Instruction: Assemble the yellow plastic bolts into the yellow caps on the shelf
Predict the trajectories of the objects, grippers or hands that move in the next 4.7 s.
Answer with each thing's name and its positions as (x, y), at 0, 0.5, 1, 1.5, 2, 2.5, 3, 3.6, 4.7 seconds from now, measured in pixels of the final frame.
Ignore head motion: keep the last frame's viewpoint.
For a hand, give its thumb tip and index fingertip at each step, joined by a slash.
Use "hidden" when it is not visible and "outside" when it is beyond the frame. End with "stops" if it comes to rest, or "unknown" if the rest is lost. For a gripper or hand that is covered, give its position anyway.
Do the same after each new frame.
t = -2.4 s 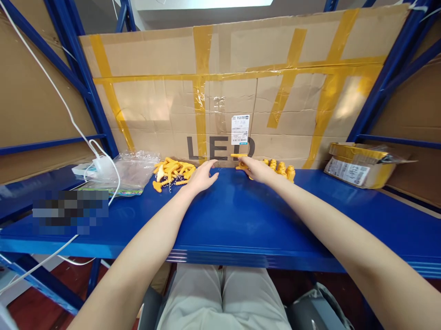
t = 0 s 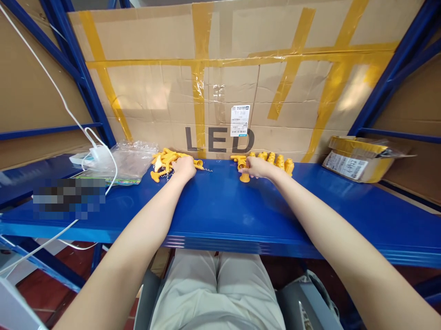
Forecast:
yellow T-handle bolt with metal spiral: (187, 162) (188, 164) (188, 164) (189, 165) (212, 161) (211, 159) (218, 162) (219, 170) (217, 171)
yellow plastic cap: (245, 175) (243, 171) (241, 172) (241, 172) (237, 173) stops
left hand: (193, 172)/(193, 166) (194, 173)/(192, 172) (193, 174)/(191, 163) (188, 156)/(191, 155) (206, 155)/(209, 153) (203, 153)/(204, 151) (213, 159)/(210, 160) (212, 174)/(216, 169) (215, 179)/(213, 171)
right hand: (239, 172)/(246, 173) (238, 179)/(243, 173) (235, 178)/(240, 179) (235, 178)/(241, 177) (239, 177)/(236, 172) (234, 178)/(231, 172) (233, 176)/(231, 174) (237, 177)/(233, 171) (232, 176)/(230, 169)

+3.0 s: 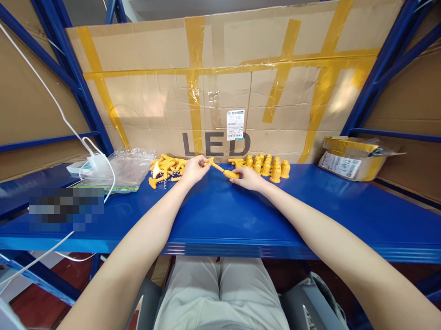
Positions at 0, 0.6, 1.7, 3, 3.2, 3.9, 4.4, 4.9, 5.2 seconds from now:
yellow T-handle bolt with metal spiral: (216, 166) (217, 174) (215, 175) (215, 176) (215, 176) (216, 175) (216, 175) (216, 171) (223, 155)
yellow plastic cap: (232, 175) (234, 176) (232, 175) (231, 174) (231, 174) (231, 174) (231, 175) (229, 170) (235, 155)
left hand: (211, 163)/(208, 164) (210, 178)/(214, 172) (214, 183)/(211, 174) (217, 183)/(210, 174) (217, 182)/(210, 174) (217, 182)/(210, 174) (216, 181)/(210, 174) (214, 178)/(212, 171) (213, 172)/(213, 158)
right hand: (231, 179)/(229, 177) (235, 180)/(231, 174) (230, 179)/(228, 172) (231, 165)/(237, 182) (231, 164)/(237, 182) (233, 178)/(234, 175) (233, 177)/(235, 176) (234, 170)/(235, 165) (235, 159)/(238, 151)

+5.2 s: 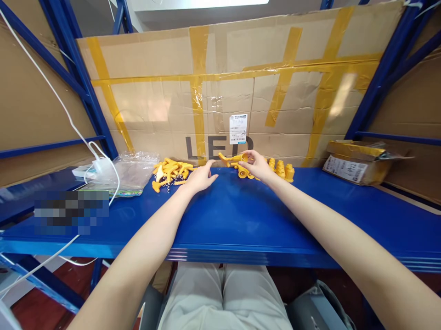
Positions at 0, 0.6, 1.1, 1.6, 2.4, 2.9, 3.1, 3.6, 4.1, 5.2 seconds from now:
yellow plastic cap: (238, 159) (235, 171) (232, 173) stops
yellow T-handle bolt with metal spiral: hidden hidden hidden hidden (189, 176) (194, 168) (202, 165) (211, 173) stops
yellow plastic cap: hidden (279, 178) (279, 178) (279, 178) (260, 181) (250, 181) (250, 181) (241, 183) stops
left hand: (217, 176)/(216, 162) (217, 179)/(217, 171) (218, 180)/(218, 172) (203, 178)/(205, 178) (188, 185)/(190, 179) (195, 172)/(195, 161) (201, 163)/(197, 152) (208, 169)/(206, 160) stops
right hand: (239, 163)/(241, 155) (235, 174)/(229, 170) (235, 171)/(228, 163) (279, 163)/(283, 161) (255, 175)/(259, 176) (245, 189)/(249, 184) (245, 189)/(248, 186) (242, 187)/(238, 181) (238, 186)/(234, 178) (238, 189)/(235, 182)

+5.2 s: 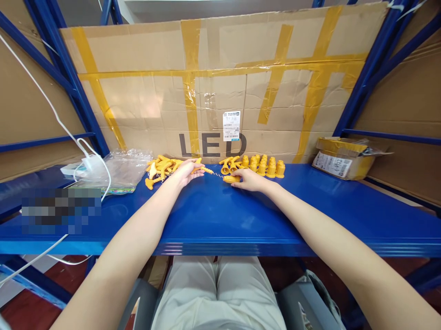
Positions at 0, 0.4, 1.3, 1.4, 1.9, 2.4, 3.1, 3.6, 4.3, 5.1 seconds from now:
yellow T-handle bolt with metal spiral: (206, 171) (215, 176) stops
left hand: (203, 166)/(201, 159) (212, 178)/(212, 167) (207, 182)/(209, 178) (208, 182)/(209, 178) (210, 183)/(210, 178) (208, 182)/(209, 178) (209, 180)/(209, 178) (210, 180)/(211, 178) (215, 180)/(209, 175) (214, 179)/(208, 175)
right hand: (231, 185)/(229, 178) (231, 183)/(227, 177) (229, 174)/(229, 176) (232, 169)/(230, 175) (228, 172)/(234, 180) (233, 180)/(233, 176) (230, 177)/(233, 176) (231, 165)/(237, 178) (233, 162)/(234, 180) (230, 173)/(232, 176)

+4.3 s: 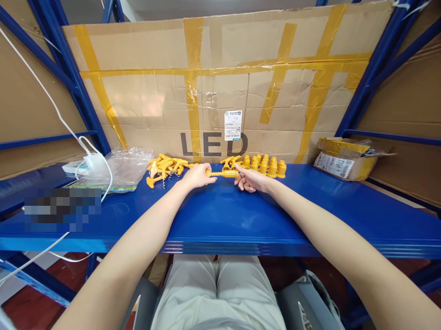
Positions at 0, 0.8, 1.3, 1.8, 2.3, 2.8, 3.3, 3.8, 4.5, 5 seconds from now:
yellow T-handle bolt with metal spiral: (215, 174) (215, 173) (215, 174) (215, 174) (217, 175) (222, 164) (216, 154) (219, 159) (216, 163) (216, 163)
yellow plastic cap: (230, 174) (229, 174) (230, 173) (231, 173) (231, 174) (239, 161) (225, 158) (222, 166) stops
left hand: (216, 179)/(210, 175) (215, 179)/(209, 175) (217, 179)/(210, 175) (219, 179)/(210, 175) (219, 179)/(210, 175) (215, 176)/(213, 164) (215, 176)/(213, 170) (215, 178)/(214, 174) (216, 177)/(215, 178) (216, 178)/(215, 180)
right hand: (234, 162)/(235, 180) (231, 172)/(234, 175) (231, 166)/(234, 178) (232, 164)/(234, 177) (233, 168)/(228, 174) (243, 159)/(243, 156) (220, 161)/(218, 155) (218, 170)/(215, 169) (236, 159)/(234, 157) (253, 160)/(250, 158)

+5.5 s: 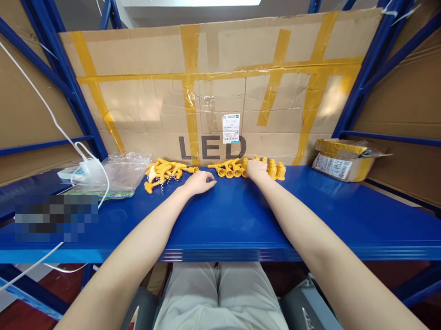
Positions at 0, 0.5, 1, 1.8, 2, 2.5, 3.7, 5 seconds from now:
yellow T-handle bolt with metal spiral: hidden hidden hidden (163, 166) (169, 163) (202, 172) (212, 180) (209, 177)
yellow plastic cap: (254, 173) (255, 178) (254, 182) (231, 178) (231, 177) (225, 183) (229, 180) (223, 177)
left hand: (215, 182)/(214, 183) (216, 182)/(215, 183) (202, 173)/(204, 173) (171, 172)/(168, 167) (174, 162)/(171, 159) (197, 165)/(192, 163) (208, 185)/(210, 178) (209, 185)/(206, 178)
right hand: (242, 170)/(244, 169) (242, 171)/(243, 171) (249, 181)/(245, 180) (228, 185)/(231, 182) (231, 184)/(230, 180) (228, 188)/(222, 183) (229, 184)/(226, 180) (223, 169)/(224, 177)

